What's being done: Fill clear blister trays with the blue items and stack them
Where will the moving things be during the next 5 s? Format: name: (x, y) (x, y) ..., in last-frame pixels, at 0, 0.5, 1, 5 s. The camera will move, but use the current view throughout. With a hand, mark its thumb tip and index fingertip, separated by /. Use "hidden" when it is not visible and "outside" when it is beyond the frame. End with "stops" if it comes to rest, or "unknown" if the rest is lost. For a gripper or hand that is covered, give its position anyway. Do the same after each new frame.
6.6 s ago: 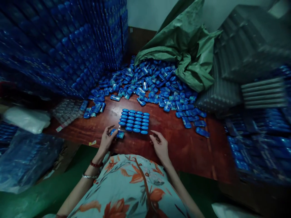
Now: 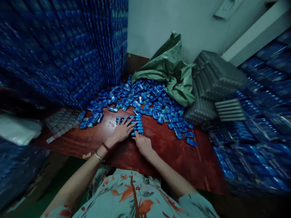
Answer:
blister tray full of blue items: (130, 126) (128, 124) (129, 133) hidden
left hand: (133, 128)/(138, 122) (122, 120)/(118, 113) (120, 132)/(113, 122) unknown
right hand: (134, 137)/(134, 131) (133, 121)/(138, 113) (139, 138)/(145, 126) (115, 107)/(112, 104)

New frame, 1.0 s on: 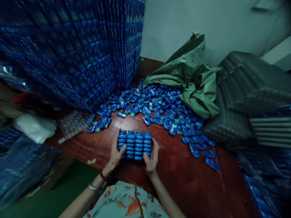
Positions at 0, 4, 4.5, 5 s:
blister tray full of blue items: (135, 145) hidden (118, 90) (118, 89)
right hand: (145, 153)/(153, 139) (123, 113)/(120, 109) (129, 114)/(126, 110) (126, 104)/(125, 101)

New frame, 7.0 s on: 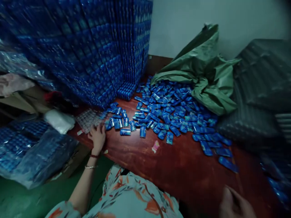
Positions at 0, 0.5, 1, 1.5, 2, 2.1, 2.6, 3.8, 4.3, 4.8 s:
clear blister tray: (89, 120) (110, 142) (136, 148) (136, 144) (135, 147) (136, 147) (135, 143) stops
small blue bottle: hidden hidden (127, 128) (128, 124) (141, 135) (140, 135) (138, 134) hidden hidden hidden
small blue bottle: hidden hidden (119, 125) (119, 125) (119, 125) (119, 125) (119, 125) (132, 131) (135, 130) (137, 132)
left hand: (104, 127)/(101, 124) (116, 152)/(115, 146) (135, 159)/(139, 157) (134, 153)/(136, 145) (132, 154)/(136, 145) (132, 154)/(136, 146) (121, 125)/(116, 121) (128, 134)/(131, 129) (131, 134)/(133, 128) (133, 131)/(136, 128)
right hand: (215, 181)/(214, 177) (127, 139)/(123, 131) (139, 127)/(133, 125) (130, 126)/(126, 120) (143, 134)/(140, 132) (142, 135)/(139, 133) (141, 136)/(137, 134) (136, 131)/(135, 129) (142, 135)/(138, 126) (142, 135)/(139, 126)

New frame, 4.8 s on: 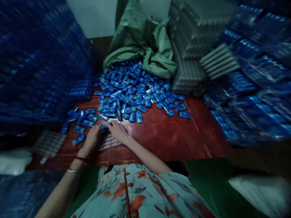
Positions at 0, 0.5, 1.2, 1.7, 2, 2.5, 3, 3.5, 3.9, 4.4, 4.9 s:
clear blister tray: (109, 138) (109, 138) (109, 138) (109, 137) (108, 136) (106, 136) (101, 135) (101, 135) (101, 135) (101, 135) (105, 135)
small blue bottle: (103, 128) (98, 126) stops
small blue bottle: hidden (101, 110) (83, 134) (99, 132) (102, 130) (101, 131) (98, 129) stops
small blue bottle: hidden (110, 110) (106, 130) (103, 129) (103, 127) (103, 127) (100, 127) stops
small blue bottle: hidden hidden (95, 119) (95, 119) (95, 119) (95, 119) (95, 119) (83, 125) (100, 134) stops
small blue bottle: hidden hidden (104, 119) (104, 119) (104, 119) (104, 119) (106, 118) (122, 117) (111, 133) (111, 132) (110, 130)
left hand: (102, 129)/(104, 125) (104, 110)/(106, 107) (85, 134)/(85, 132) (98, 136)/(102, 130) (100, 136)/(104, 130) (103, 135)/(107, 131) (96, 119)/(96, 115) (87, 127)/(84, 123) (96, 139)/(100, 133) (99, 139)/(104, 132) (99, 138)/(104, 131)
right hand: (110, 129)/(103, 122) (115, 113)/(115, 109) (116, 128)/(117, 125) (116, 130)/(109, 129) (114, 130)/(107, 130) (111, 131)/(107, 130) (105, 118)/(104, 113) (119, 118)/(120, 113) (116, 134)/(110, 132) (112, 133)/(107, 134) (124, 125)/(117, 121)

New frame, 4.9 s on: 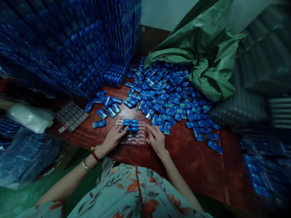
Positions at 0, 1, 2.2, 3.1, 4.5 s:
small blue bottle: (99, 124) (105, 127) (125, 133) stops
small blue bottle: (161, 128) (134, 135) stops
small blue bottle: (102, 114) (102, 114) (102, 114) (100, 114) (127, 138)
small blue bottle: hidden hidden hidden (157, 121) (134, 138)
left hand: (121, 132)/(129, 127) (107, 129)/(106, 124) (121, 137)/(129, 132) (105, 115)/(98, 108) (124, 141)/(131, 135)
right hand: (151, 130)/(145, 123) (138, 137)/(133, 134) (141, 135)/(132, 129) (156, 119)/(153, 112) (137, 143)/(131, 136)

